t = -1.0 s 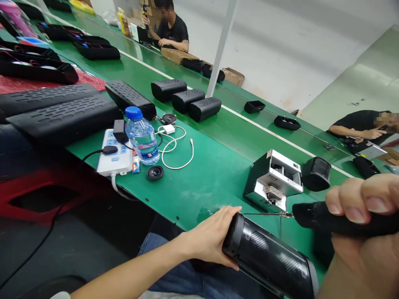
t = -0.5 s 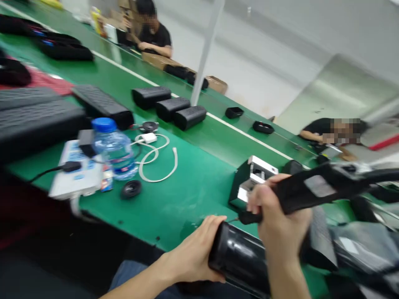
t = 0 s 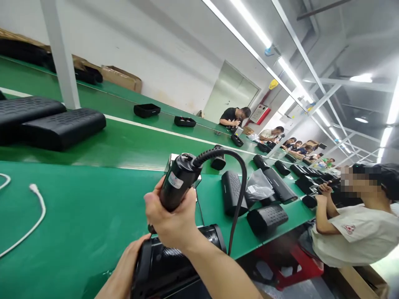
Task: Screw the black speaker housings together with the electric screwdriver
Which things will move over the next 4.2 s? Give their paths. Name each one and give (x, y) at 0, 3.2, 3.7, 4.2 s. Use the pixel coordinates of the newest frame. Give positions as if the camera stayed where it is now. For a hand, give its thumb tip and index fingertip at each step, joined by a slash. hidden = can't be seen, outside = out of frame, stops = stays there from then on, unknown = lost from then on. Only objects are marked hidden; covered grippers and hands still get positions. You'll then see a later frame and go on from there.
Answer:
black electric screwdriver: (175, 189) hidden (198, 198) (192, 193)
black speaker housing: (171, 264) (189, 256) (176, 257) hidden
left hand: (143, 289)/(148, 239) outside/(155, 240) (152, 260)/(146, 239) unknown

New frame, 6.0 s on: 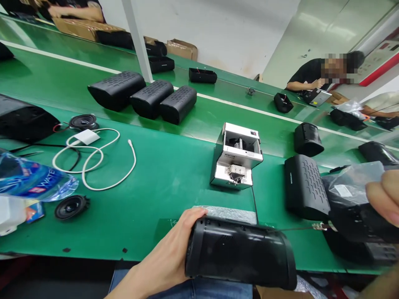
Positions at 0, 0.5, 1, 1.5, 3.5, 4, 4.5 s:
black electric screwdriver: hidden hidden hidden (354, 109) outside outside hidden
black speaker housing: (240, 253) (240, 253) (242, 247) (240, 246) (232, 240) (236, 243) (241, 247)
left hand: (202, 261)/(208, 213) (198, 261)/(207, 214) (203, 270)/(204, 201) (203, 271)/(204, 201) (198, 254)/(201, 206) unknown

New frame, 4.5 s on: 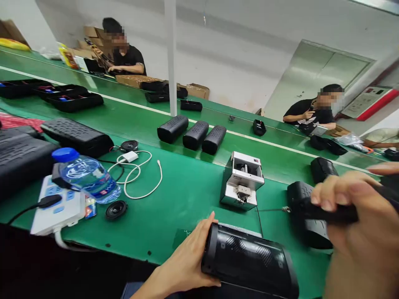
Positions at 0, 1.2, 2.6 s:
black electric screwdriver: (346, 208) outside (367, 220)
black speaker housing: (249, 262) (247, 257) (243, 248)
left hand: (212, 290)/(212, 214) (213, 279)/(214, 214) (214, 263)/(212, 215)
right hand: (326, 169)/(356, 165) (378, 192)/outside (331, 206)/(334, 204)

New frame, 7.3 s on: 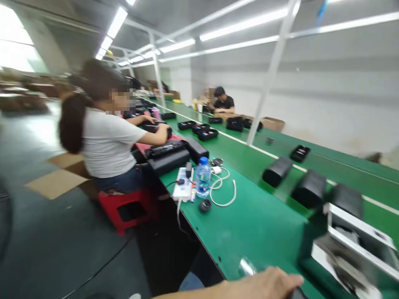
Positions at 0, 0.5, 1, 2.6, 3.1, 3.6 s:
black speaker housing: (298, 294) outside outside outside outside outside

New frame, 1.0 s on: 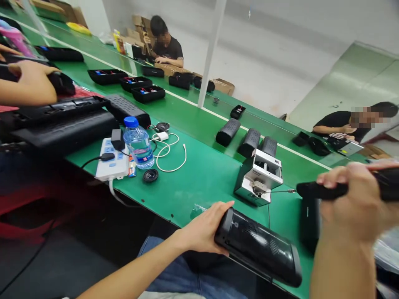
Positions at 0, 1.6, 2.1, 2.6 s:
black electric screwdriver: hidden (384, 295) (374, 242) (366, 202)
left hand: (228, 261)/(234, 202) (222, 254)/(234, 202) (222, 260)/(235, 203) (221, 259)/(234, 202)

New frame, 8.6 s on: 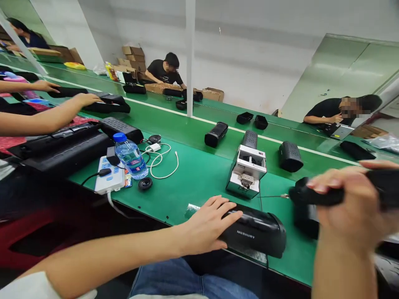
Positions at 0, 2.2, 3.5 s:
left hand: (226, 247)/(241, 210) (217, 251)/(222, 197) (219, 253)/(223, 203)

